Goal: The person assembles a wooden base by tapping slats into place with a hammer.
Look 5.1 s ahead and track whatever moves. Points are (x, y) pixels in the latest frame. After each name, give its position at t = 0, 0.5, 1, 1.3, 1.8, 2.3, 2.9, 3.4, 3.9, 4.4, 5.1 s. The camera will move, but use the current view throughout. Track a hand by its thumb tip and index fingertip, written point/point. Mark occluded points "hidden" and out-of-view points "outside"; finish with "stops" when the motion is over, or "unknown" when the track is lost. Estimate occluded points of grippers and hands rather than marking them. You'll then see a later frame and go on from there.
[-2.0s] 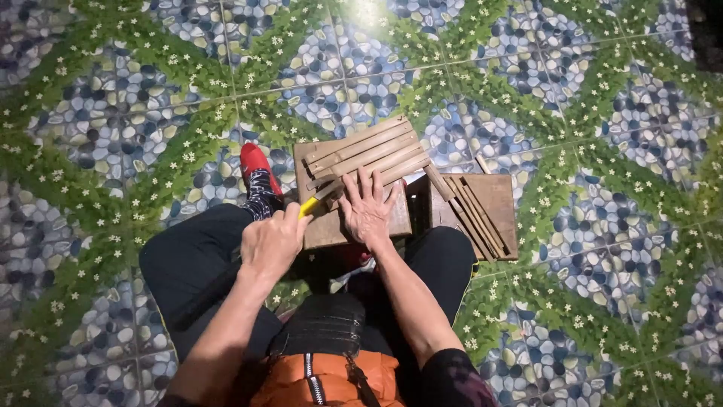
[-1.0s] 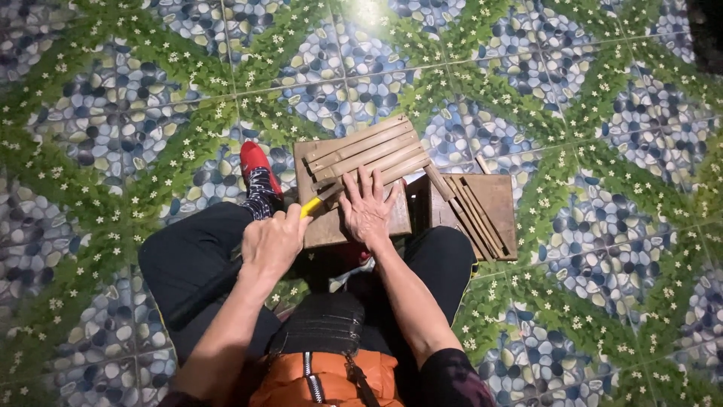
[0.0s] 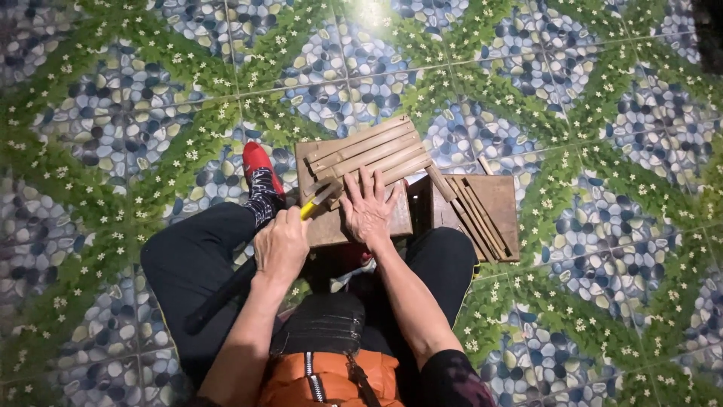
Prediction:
left hand: (313, 221)/(298, 220) (314, 221)/(298, 222) (313, 222)/(299, 219) (315, 221)/(304, 207) stops

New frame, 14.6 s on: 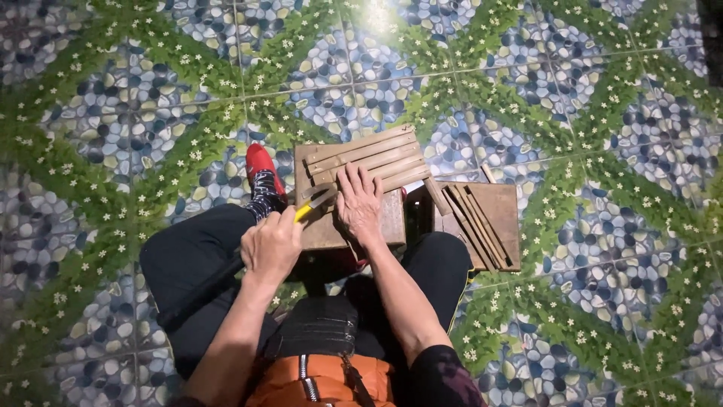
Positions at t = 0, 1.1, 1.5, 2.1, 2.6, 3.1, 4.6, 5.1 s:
yellow and black claw hammer: (302, 213) (299, 211) (297, 211) (298, 212) (301, 211) (300, 211) (340, 213) (396, 202)
left hand: (302, 223)/(294, 210) (301, 220)/(292, 210) (299, 220)/(291, 208) (303, 222)/(289, 220) (302, 221)/(293, 216) (305, 221)/(293, 214) (335, 188)/(327, 187) (378, 219)/(376, 195)
right hand: (339, 194)/(339, 172) (339, 193)/(338, 171) (339, 193)/(338, 172) (338, 193)/(338, 172) (339, 193)/(338, 172) (363, 174)/(371, 158) (331, 240)/(338, 189) (378, 215)/(377, 196)

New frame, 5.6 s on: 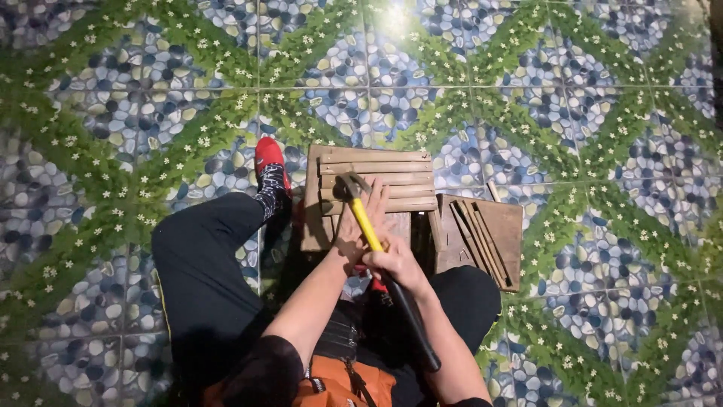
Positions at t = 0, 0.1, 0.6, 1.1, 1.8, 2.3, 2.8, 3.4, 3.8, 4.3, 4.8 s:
yellow and black claw hammer: (371, 237) (368, 243) (362, 246) (359, 249) (361, 247) (452, 213) (457, 219) (435, 240) (423, 241) (417, 238) (421, 236)
slatted wooden base panel: (376, 184) (376, 185) (377, 183) (377, 183) (377, 184) (375, 188) (372, 192) (356, 206) (351, 212) (346, 210) (342, 211)
left hand: (396, 226)/(389, 190) (391, 219)/(386, 186) (391, 212)/(388, 185) (390, 212)/(387, 185) (391, 212)/(388, 185) (388, 217)/(383, 187) (384, 227)/(379, 188) (386, 212)/(381, 178) (383, 208)/(375, 182) (373, 201)/(363, 178) (372, 201)/(365, 180)
right hand: (360, 256)/(360, 252) (356, 264)/(357, 259) (353, 269)/(350, 261) (350, 273)/(348, 264) (353, 270)/(349, 261) (425, 218)/(434, 207) (430, 220)/(439, 219) (416, 249)/(417, 240) (410, 252)/(408, 245) (402, 249)/(403, 242) (410, 247)/(407, 244)

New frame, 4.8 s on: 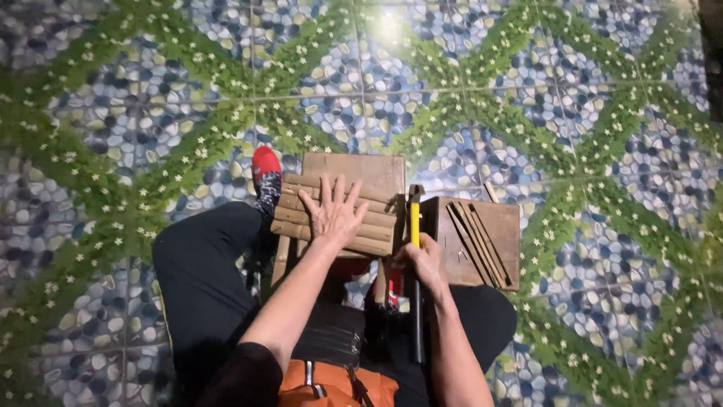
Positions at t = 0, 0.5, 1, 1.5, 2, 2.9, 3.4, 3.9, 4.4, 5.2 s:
left hand: (365, 205)/(358, 184) (372, 205)/(365, 185) (366, 216)/(368, 187) (367, 209)/(366, 188) (368, 205)/(365, 190) (368, 205)/(364, 191) (369, 204)/(364, 189) (367, 206)/(364, 190) (360, 209)/(369, 191) (381, 203)/(376, 193)
right hand: (404, 248)/(401, 246) (409, 255)/(407, 246) (403, 256)/(399, 243) (399, 256)/(393, 243) (401, 253)/(398, 242) (402, 250)/(400, 245) (407, 248)/(406, 241) (403, 250)/(402, 242) (401, 251)/(402, 230) (404, 235)/(402, 227)

